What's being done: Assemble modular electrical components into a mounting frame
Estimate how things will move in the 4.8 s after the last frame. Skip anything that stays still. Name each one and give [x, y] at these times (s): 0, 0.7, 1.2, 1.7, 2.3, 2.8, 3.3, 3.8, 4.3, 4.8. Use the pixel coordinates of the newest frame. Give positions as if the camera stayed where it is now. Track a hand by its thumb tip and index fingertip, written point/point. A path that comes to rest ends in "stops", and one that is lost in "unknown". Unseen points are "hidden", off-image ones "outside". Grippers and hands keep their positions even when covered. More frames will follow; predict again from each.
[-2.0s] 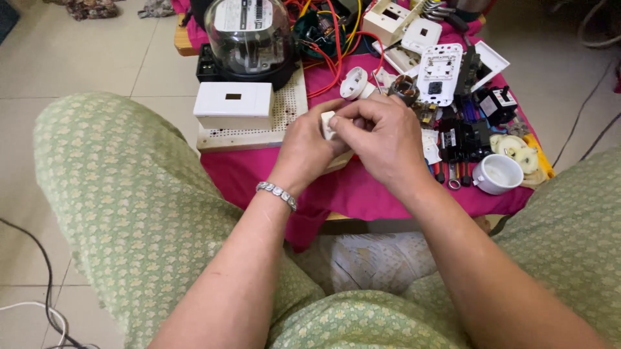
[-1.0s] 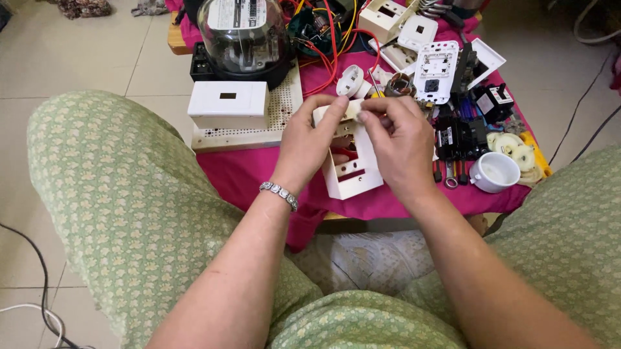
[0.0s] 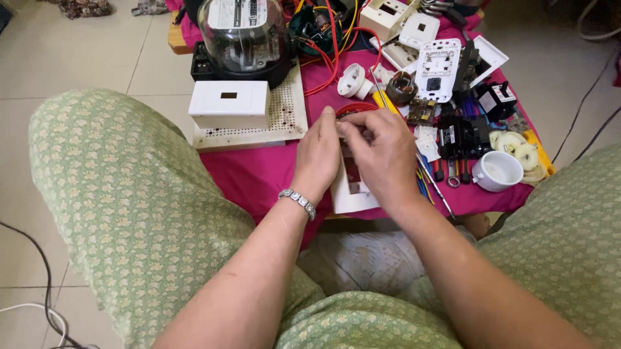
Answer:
cream plastic mounting frame: [349, 173] [346, 184] [349, 178] [347, 185] [343, 167] [346, 163] [362, 156] [365, 143] [373, 137] [372, 139]
left hand: [330, 109]/[341, 124] [321, 110]/[339, 134] [325, 107]/[342, 135] [328, 97]/[340, 127] [342, 112]/[337, 136] [331, 110]/[331, 129] [363, 137]/[344, 125] [361, 138]/[344, 111] [367, 147]/[360, 103] [361, 149]/[353, 117]
right hand: [343, 129]/[345, 125] [336, 133]/[337, 127] [349, 131]/[348, 125] [336, 132]/[336, 125] [362, 128]/[363, 122] [365, 124]/[363, 118] [360, 124]/[355, 116] [367, 114]/[362, 112] [393, 109]/[392, 104] [394, 113]/[391, 108]

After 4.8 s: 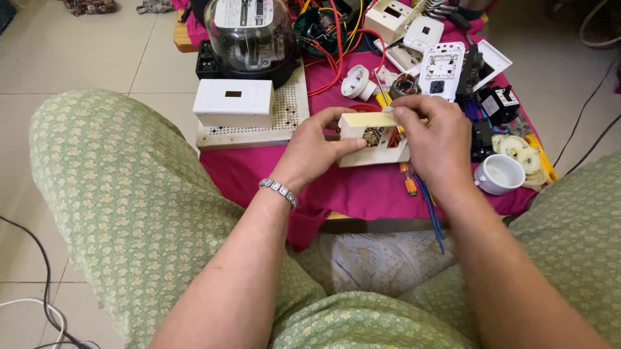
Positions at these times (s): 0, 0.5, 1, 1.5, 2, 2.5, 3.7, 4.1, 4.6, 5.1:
cream plastic mounting frame: [375, 139] [372, 139] [376, 138] [371, 139] [372, 141] [365, 147] [365, 146] [365, 147] [371, 156] [361, 156]
small grey cleaning wad: [388, 110] [393, 116] [398, 122] hidden hidden hidden hidden hidden hidden hidden
left hand: [363, 149]/[355, 116] [362, 149]/[356, 114] [359, 149]/[357, 113] [362, 154]/[359, 116] [360, 155]/[359, 120] [364, 161]/[363, 125] [362, 157]/[358, 123] [361, 158]/[358, 123] [365, 172]/[357, 141] [366, 169]/[354, 145]
right hand: [397, 113]/[394, 108] [396, 125]/[391, 116] [404, 119]/[404, 113] [397, 124]/[397, 121] [395, 121]/[396, 120] [375, 128]/[377, 127] [377, 140]/[378, 138] [373, 141]/[374, 137] [406, 139]/[409, 136] [385, 136]/[388, 138]

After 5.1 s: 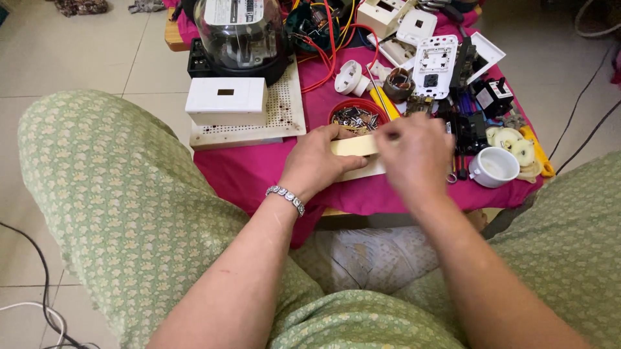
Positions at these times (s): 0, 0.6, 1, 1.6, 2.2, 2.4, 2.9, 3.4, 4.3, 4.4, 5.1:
cream plastic mounting frame: [358, 154] [359, 156] [349, 155] [371, 144] [356, 132] [353, 128] [353, 133] [362, 138] [353, 141] [348, 143] [354, 160]
left hand: [363, 167]/[351, 143] [365, 171]/[352, 146] [361, 162]/[353, 147] [370, 165]/[360, 138] [365, 148]/[348, 133] [360, 146]/[341, 131] [362, 149]/[345, 133] [366, 153]/[350, 138] [363, 150]/[350, 138] [352, 137]/[349, 140] [376, 151]/[359, 122]
right hand: [382, 134]/[385, 136] [384, 134]/[387, 136] [354, 145]/[359, 145] [395, 121]/[396, 117] [377, 127]/[379, 123] [361, 135]/[361, 134] [368, 127]/[370, 125] [378, 117]/[382, 117] [363, 128]/[367, 127] [350, 135]/[352, 133] [368, 120]/[367, 119]

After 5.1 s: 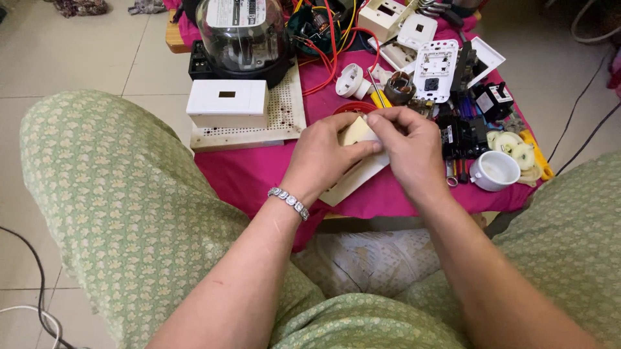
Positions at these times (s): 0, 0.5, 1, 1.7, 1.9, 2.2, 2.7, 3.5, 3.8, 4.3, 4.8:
cream plastic mounting frame: [355, 160] [353, 156] [348, 120] [350, 119] [350, 117] [346, 116] [348, 117] [350, 132] [352, 126] [354, 133] [360, 135]
left hand: [378, 151]/[361, 122] [376, 148]/[357, 123] [367, 131]/[350, 104] [367, 132]/[353, 93] [365, 131]/[354, 97] [358, 130]/[350, 98] [359, 131]/[351, 100] [360, 146]/[362, 115] [358, 143]/[361, 110] [360, 147]/[364, 116] [364, 152]/[364, 119]
right hand: [370, 120]/[369, 119] [365, 117]/[363, 113] [379, 120]/[375, 119] [368, 117]/[368, 114] [369, 115]/[368, 114] [361, 120]/[360, 120] [358, 120]/[359, 119] [358, 120]/[357, 115] [364, 118]/[363, 116] [361, 116]/[360, 114] [366, 114]/[366, 113]

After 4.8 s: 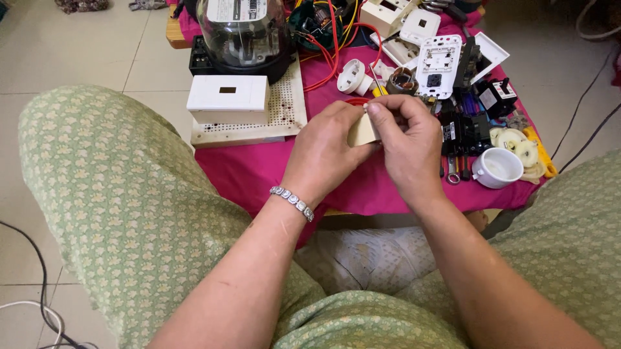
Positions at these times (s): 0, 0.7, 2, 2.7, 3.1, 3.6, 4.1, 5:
cream plastic mounting frame: [362, 131] [364, 122] [360, 148] [348, 154] [346, 156] [354, 160] [359, 163] [373, 160]
small grey cleaning wad: [366, 107] [382, 107] hidden [378, 107] stops
left hand: [366, 148]/[366, 115] [372, 143]/[370, 104] [374, 120]/[363, 102] [366, 121]/[354, 111] [363, 120]/[351, 112] [374, 129]/[367, 117] [378, 141]/[364, 119] [376, 147]/[366, 120]
right hand: [368, 110]/[368, 109] [388, 109]/[386, 108] [390, 99]/[386, 99] [384, 103]/[381, 101] [382, 105]/[379, 104] [387, 104]/[384, 105] [384, 102]/[379, 101] [383, 106]/[382, 105]

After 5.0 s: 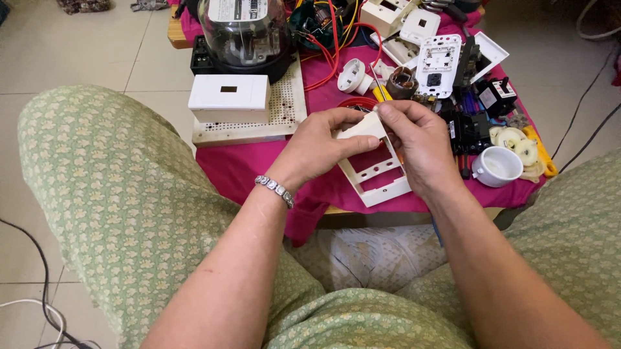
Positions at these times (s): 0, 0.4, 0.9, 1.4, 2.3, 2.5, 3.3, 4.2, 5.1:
cream plastic mounting frame: [372, 160] [369, 151] [372, 160] [373, 161] [368, 146] [352, 131] [369, 124] [371, 136] [361, 139]
left hand: [374, 147]/[364, 120] [371, 140]/[359, 113] [376, 149]/[364, 122] [371, 148]/[362, 118] [357, 113]/[350, 99] [336, 95]/[328, 87] [351, 105]/[327, 101] [375, 122]/[353, 111] [359, 107]/[355, 110]
right hand: [380, 106]/[380, 105] [377, 113]/[378, 114] [379, 109]/[378, 113] [383, 114]/[379, 123] [382, 114]/[380, 119] [385, 117]/[381, 125] [408, 106]/[410, 105] [390, 117]/[386, 111] [368, 125]/[367, 118]

